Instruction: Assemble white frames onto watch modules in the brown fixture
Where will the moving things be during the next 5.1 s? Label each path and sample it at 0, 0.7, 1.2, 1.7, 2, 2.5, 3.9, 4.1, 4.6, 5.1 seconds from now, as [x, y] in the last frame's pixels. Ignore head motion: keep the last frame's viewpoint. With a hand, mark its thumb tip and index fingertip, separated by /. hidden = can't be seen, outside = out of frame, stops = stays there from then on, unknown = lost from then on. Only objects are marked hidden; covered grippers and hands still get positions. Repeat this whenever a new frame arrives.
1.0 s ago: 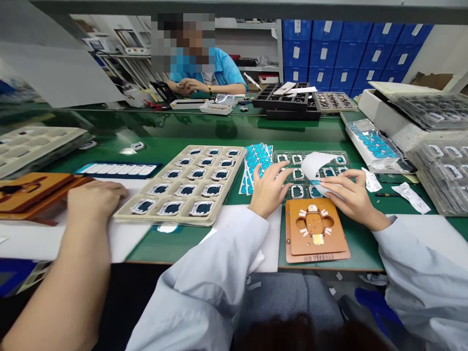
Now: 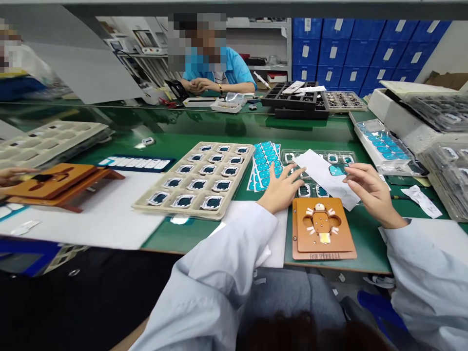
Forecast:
white backing sheet with teal films: [325, 176] [323, 168] [347, 160] [341, 163] stops
teal watch module film: [336, 171] [352, 182] [338, 202] [321, 226] [325, 227] [325, 226] [320, 220] [319, 220] [324, 225] [324, 225]
white watch frame: hidden hidden hidden hidden hidden hidden [303, 176] [311, 182] [326, 208] [328, 212]
left hand: [295, 187]/[304, 187] [292, 187]/[300, 185] [300, 191]/[302, 191] [304, 195]/[303, 196] [303, 195]/[302, 196] [302, 195]/[302, 196] [304, 187]/[305, 180] [309, 190]/[311, 181] [325, 225]/[320, 212] [323, 220]/[327, 213]
right hand: [349, 184]/[343, 169] [359, 182]/[368, 153] [372, 167]/[381, 151] [337, 245]/[324, 238] [330, 255]/[325, 246] [332, 247]/[326, 240] [336, 243]/[321, 234] [338, 243]/[319, 234] [331, 207]/[329, 202] [332, 222]/[325, 211]

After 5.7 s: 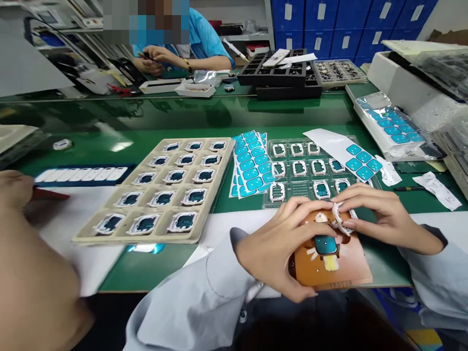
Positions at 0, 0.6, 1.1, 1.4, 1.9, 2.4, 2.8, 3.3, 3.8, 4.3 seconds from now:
white backing sheet with teal films: [344, 154] [344, 154] [344, 154] [344, 154] [344, 154] [344, 154] [344, 154] [344, 154] [342, 151] [324, 146]
teal watch module film: [326, 245] [326, 245] [326, 245] [326, 245] [331, 230] [344, 217] [326, 183] hidden hidden hidden
white watch frame: [341, 219] [340, 223] [333, 228] [332, 228] [332, 227] [349, 220] [333, 185] [304, 178] [303, 186] [302, 189]
left hand: [314, 302]/[337, 239] [333, 289]/[337, 213] [337, 260]/[332, 213] [337, 255]/[330, 212] [332, 251]/[328, 218] [331, 253]/[329, 192] [345, 210]/[337, 166] [313, 183]/[316, 172] [307, 190]/[307, 188] [311, 176]/[312, 173]
right hand: [345, 220]/[339, 214] [346, 238]/[339, 211] [340, 240]/[339, 227] [338, 243]/[338, 229] [337, 243]/[342, 234] [348, 238]/[350, 202] [341, 196]/[335, 175] [352, 171]/[349, 170] [352, 170]/[361, 152] [353, 166]/[356, 149]

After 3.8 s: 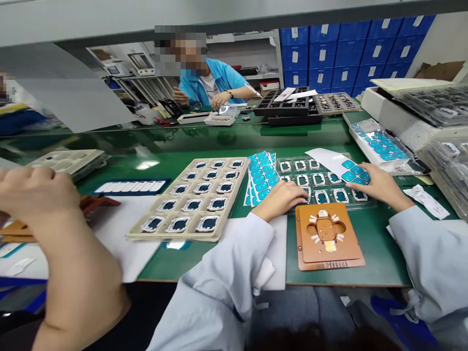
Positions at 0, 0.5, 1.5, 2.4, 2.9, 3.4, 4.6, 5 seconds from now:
white backing sheet with teal films: [338, 167] [321, 163] [316, 171] [310, 166] stops
teal watch module film: hidden hidden [338, 186] [323, 229] stops
white watch frame: [284, 197] [284, 197] [284, 197] [284, 197] [290, 196] [314, 207] [335, 209] [326, 220]
left hand: [307, 199]/[308, 198] [310, 187]/[311, 185] [315, 181]/[313, 178] [294, 208]/[284, 210] [293, 203]/[295, 193] [324, 219]/[324, 203] [321, 218]/[306, 218] [332, 250]/[320, 216]
right hand: [347, 183]/[355, 167] [344, 178]/[346, 164] [335, 192]/[336, 189] [336, 238]/[324, 246] [340, 205]/[331, 206] [323, 221]/[319, 201] [341, 223]/[334, 211] [334, 238]/[328, 228]

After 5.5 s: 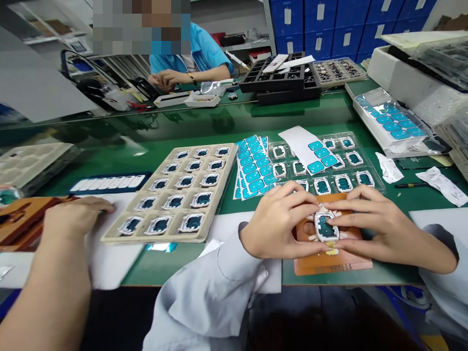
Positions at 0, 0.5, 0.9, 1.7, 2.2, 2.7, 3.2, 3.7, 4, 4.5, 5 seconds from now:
white backing sheet with teal films: [309, 150] [309, 150] [309, 150] [309, 150] [309, 150] [309, 150] [305, 149] [307, 166] [297, 157] [298, 149] [298, 153]
teal watch module film: [326, 227] [326, 228] [328, 227] [337, 224] [323, 212] hidden hidden hidden hidden hidden hidden
white watch frame: [327, 225] [326, 227] [327, 227] [338, 226] [321, 213] [283, 187] hidden hidden hidden hidden hidden
teal watch module film: hidden hidden hidden hidden hidden hidden hidden [310, 189] [320, 182] [336, 167] [332, 218]
left hand: [332, 251]/[324, 214] [332, 253]/[323, 213] [331, 252]/[322, 219] [340, 255]/[335, 209] [330, 228]/[320, 197] [292, 187]/[283, 179] [298, 174]/[300, 181] [301, 178]/[296, 178] [306, 183]/[296, 181] [297, 170]/[289, 172] [304, 181]/[307, 171]
right hand: [338, 242]/[330, 229] [337, 239]/[332, 229] [334, 240]/[334, 226] [350, 245]/[341, 223] [350, 209]/[347, 210] [333, 177]/[322, 180] [331, 173]/[315, 169] [333, 200]/[314, 204] [328, 200]/[310, 195] [346, 177]/[338, 176] [339, 217]/[333, 217]

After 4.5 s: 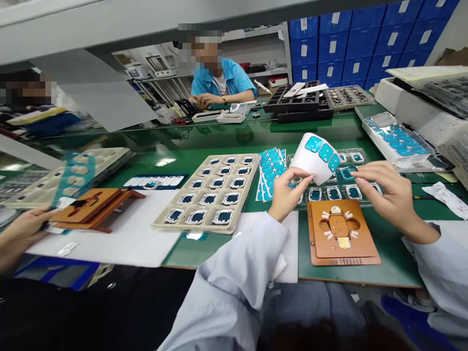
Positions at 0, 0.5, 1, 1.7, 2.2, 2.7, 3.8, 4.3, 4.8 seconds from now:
white backing sheet with teal films: [316, 159] [313, 163] [322, 167] [349, 150] stops
teal watch module film: [347, 174] [344, 216] [338, 227] stops
white watch frame: hidden hidden hidden [302, 179] [339, 193] [340, 198] [341, 219] stops
left hand: [315, 175]/[307, 177] [318, 188]/[320, 179] [304, 184]/[299, 183] [303, 185]/[298, 184] [342, 207]/[328, 205] [340, 215]/[332, 211] [342, 240]/[332, 211] [342, 239]/[336, 213] [342, 239]/[336, 213]
right hand: [356, 182]/[349, 180] [350, 212]/[345, 214] [344, 225]/[337, 227] [357, 189]/[343, 204] [345, 203]/[339, 196] [345, 210]/[339, 199] [346, 229]/[344, 222] stops

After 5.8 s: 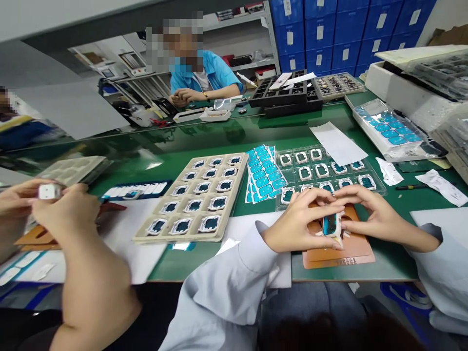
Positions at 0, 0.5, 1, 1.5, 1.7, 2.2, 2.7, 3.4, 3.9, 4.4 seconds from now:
white backing sheet with teal films: [339, 143] [339, 143] [339, 143] [339, 143] [339, 143] [339, 143] [339, 142] [370, 149] [338, 180] [324, 194]
teal watch module film: [330, 224] [332, 223] [331, 217] [326, 200] [325, 198] [323, 206] [313, 184] hidden hidden hidden
white watch frame: [333, 224] [332, 223] [331, 217] [326, 200] [325, 198] [323, 206] [311, 184] hidden hidden hidden
left hand: [345, 255]/[349, 210] [347, 253]/[339, 209] [341, 237]/[341, 207] [332, 220]/[316, 210] [329, 217]/[314, 213] [324, 216]/[322, 216] [316, 198]/[308, 190] [294, 178]/[296, 173] [307, 183]/[308, 162] [321, 198]/[325, 194]
right hand: [338, 223]/[333, 196] [349, 224]/[345, 233] [344, 219]/[335, 223] [346, 188]/[343, 188] [347, 183]/[345, 185] [345, 176]/[344, 175] [345, 173]/[342, 166] [371, 164]/[381, 138] [361, 185]/[361, 176] [353, 200]/[340, 206]

